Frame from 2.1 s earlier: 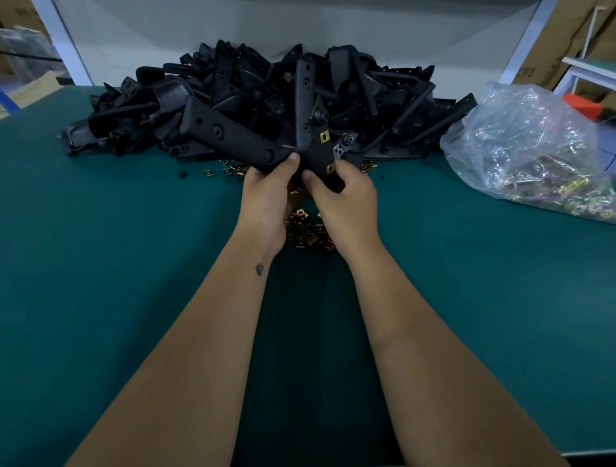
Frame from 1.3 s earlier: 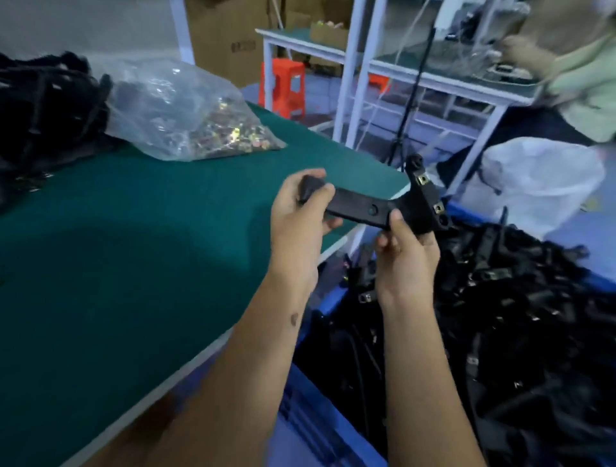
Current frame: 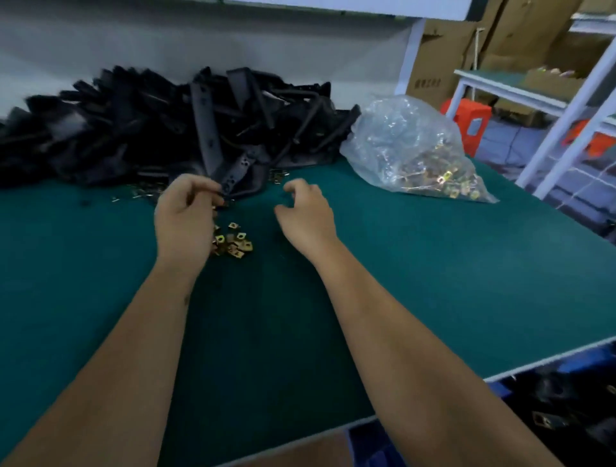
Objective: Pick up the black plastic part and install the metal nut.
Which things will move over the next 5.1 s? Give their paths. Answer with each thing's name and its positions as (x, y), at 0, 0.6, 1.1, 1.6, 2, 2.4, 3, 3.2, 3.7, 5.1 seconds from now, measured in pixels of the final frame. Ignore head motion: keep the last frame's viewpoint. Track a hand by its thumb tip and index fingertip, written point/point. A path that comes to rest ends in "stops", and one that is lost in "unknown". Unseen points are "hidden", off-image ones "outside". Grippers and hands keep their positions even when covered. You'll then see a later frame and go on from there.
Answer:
black plastic bracket: (213, 154) (210, 159) (274, 145) (124, 170) (123, 184) (133, 180) (155, 179) (160, 176) (154, 176) (166, 174)
left hand: (204, 198)/(218, 192) (180, 192)/(197, 184) (176, 195)/(184, 187) (151, 185)/(134, 172) (146, 196)/(130, 186) (179, 177)/(141, 176) (200, 176)/(166, 174) (204, 177)/(173, 170) (199, 174)/(171, 175) (215, 180)/(186, 169)
right hand: (279, 204)/(281, 185) (275, 168)/(277, 177) (305, 184)/(319, 194) (192, 179)/(193, 173) (232, 196)/(230, 175) (227, 209)/(222, 204) (225, 183)/(226, 173) (228, 177)/(225, 154) (231, 167)/(228, 161) (226, 170)/(226, 167)

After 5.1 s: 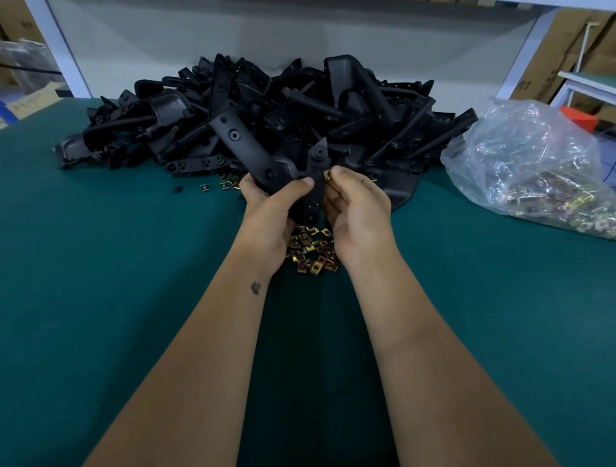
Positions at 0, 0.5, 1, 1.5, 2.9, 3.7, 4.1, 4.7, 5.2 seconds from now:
black plastic bracket: (270, 173) (276, 171) (276, 171) (266, 166) (246, 176) (254, 174) (253, 176) (250, 171) (233, 173)
brass clip nut: (327, 175) (341, 171) (337, 170) (323, 168) (289, 162) (300, 163) (299, 163) (298, 160) (275, 151)
brass clip nut: hidden hidden hidden hidden hidden (322, 188) (318, 182) (308, 173) (309, 178)
left hand: (313, 183)/(281, 167) (321, 184)/(283, 166) (322, 185)/(283, 168) (316, 188)/(271, 159) (260, 172)/(269, 164) (288, 178)/(268, 170) (296, 182)/(265, 167) (306, 188)/(254, 158) (269, 168)/(247, 159)
right hand: (326, 174)/(329, 171) (325, 173)/(332, 173) (319, 173)/(330, 174) (311, 166)/(318, 170) (310, 219)/(301, 222) (320, 197)/(322, 185) (324, 180)/(321, 173) (309, 182)/(310, 171) (310, 187)/(309, 174)

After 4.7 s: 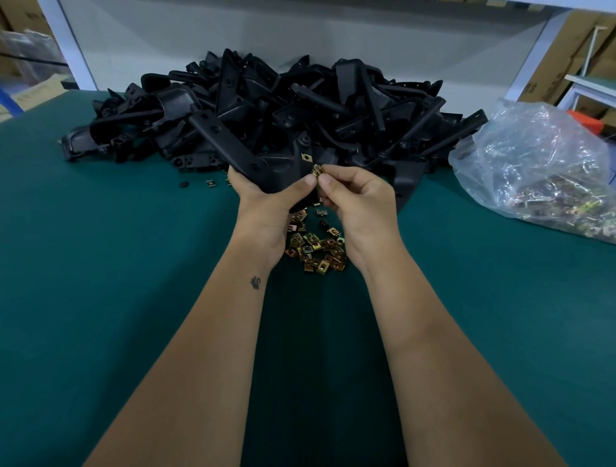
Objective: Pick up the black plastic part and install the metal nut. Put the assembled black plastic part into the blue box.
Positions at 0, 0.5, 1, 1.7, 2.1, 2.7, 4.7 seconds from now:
black plastic bracket: (258, 168) (241, 169) (258, 167) (272, 161) (271, 165) (271, 169) outside
brass clip nut: (306, 157) (284, 148) (305, 152) (322, 148) (320, 151) (312, 143) hidden
brass clip nut: (317, 170) (318, 176) (316, 184) (335, 177) (333, 175) (330, 172) hidden
left hand: (314, 186)/(262, 154) (277, 165)/(255, 155) (293, 172)/(269, 157) (317, 189)/(288, 158) (317, 191)/(288, 171) (312, 192)/(291, 167) outside
right hand: (318, 180)/(319, 169) (318, 185)/(318, 172) (319, 186)/(314, 178) (331, 179)/(335, 163) (327, 183)/(333, 171) (307, 176)/(318, 184) outside

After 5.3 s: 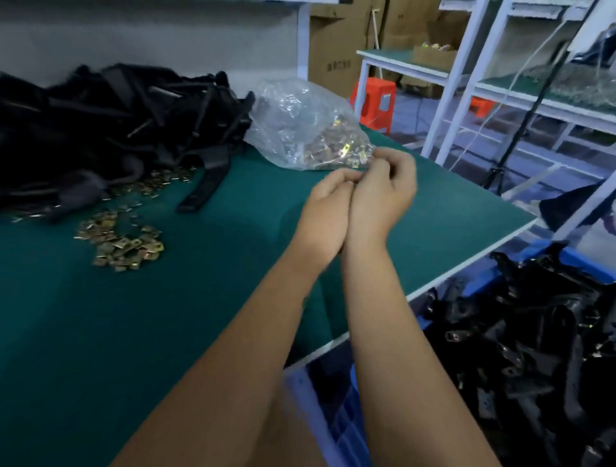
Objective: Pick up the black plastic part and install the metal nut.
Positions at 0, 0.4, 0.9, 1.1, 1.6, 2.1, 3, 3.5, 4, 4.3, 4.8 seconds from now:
black plastic bracket: (214, 167) (214, 167) (211, 167) (227, 169) (154, 167) (1, 192) (25, 197) (40, 193) (45, 188) stops
brass clip nut: hidden hidden hidden hidden hidden hidden (137, 192) (111, 181) (110, 176) (104, 182) (100, 178)
left hand: (351, 195)/(370, 193) (175, 216)/(189, 222) (162, 211)/(178, 204) (114, 204)/(125, 191) (82, 169)/(72, 158) (40, 192)/(25, 194) (82, 192)/(59, 186) (84, 188)/(70, 181) (85, 184)/(79, 177) (85, 185)/(75, 177) (94, 185)/(77, 174)
right hand: (375, 170)/(372, 155) (181, 183)/(183, 170) (215, 193)/(232, 175) (246, 197)/(255, 182) (222, 181)/(213, 169) (166, 181)/(161, 141) (144, 194)/(132, 186) (112, 189)/(110, 178) (108, 184)/(105, 171) (108, 184)/(104, 177) (102, 184)/(103, 175)

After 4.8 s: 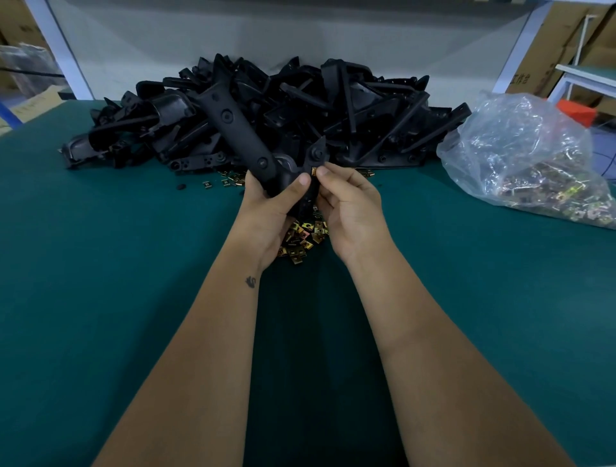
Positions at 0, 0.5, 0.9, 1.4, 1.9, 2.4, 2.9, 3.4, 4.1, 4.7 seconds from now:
black plastic bracket: (264, 164) (231, 167) (241, 169) (244, 170) (242, 170) (248, 169) (254, 165) (253, 165) (260, 163) (259, 164)
brass clip nut: (315, 170) (281, 157) (290, 163) (293, 165) (291, 161) (294, 156) (301, 153) (300, 152) (308, 146) (308, 146)
brass clip nut: hidden hidden hidden (306, 216) (316, 186) (321, 177) (313, 182) (313, 180) (322, 174) hidden
left hand: (311, 177)/(291, 159) (274, 167)/(263, 159) (282, 172)/(270, 164) (285, 174)/(273, 164) (281, 172)/(273, 167) (288, 174)/(282, 171) (293, 181)/(288, 163) (294, 180)/(287, 162) (308, 181)/(292, 165) (306, 181)/(292, 167)
right hand: (313, 175)/(320, 169) (347, 178)/(336, 173) (306, 210)/(314, 203) (308, 210)/(309, 211) (318, 190)/(308, 173) (327, 181)/(326, 173) (314, 185)/(310, 175) (316, 180)/(313, 168) (320, 177)/(325, 161) (315, 175)/(319, 165)

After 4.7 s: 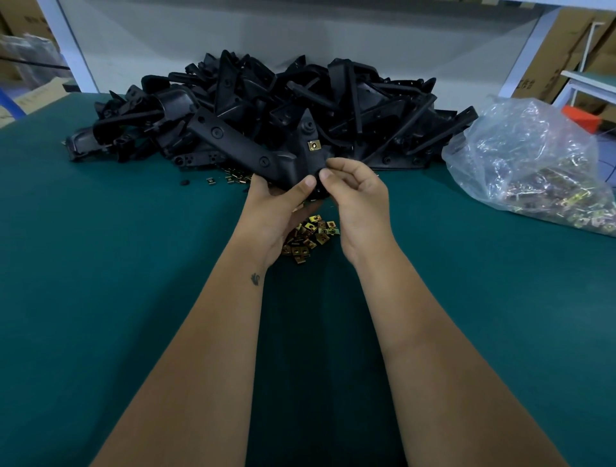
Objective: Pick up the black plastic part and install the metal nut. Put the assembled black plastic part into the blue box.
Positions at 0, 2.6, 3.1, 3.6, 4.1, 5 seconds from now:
black plastic bracket: (265, 162) outside hidden hidden hidden hidden
left hand: (311, 180)/(297, 165) outside unknown

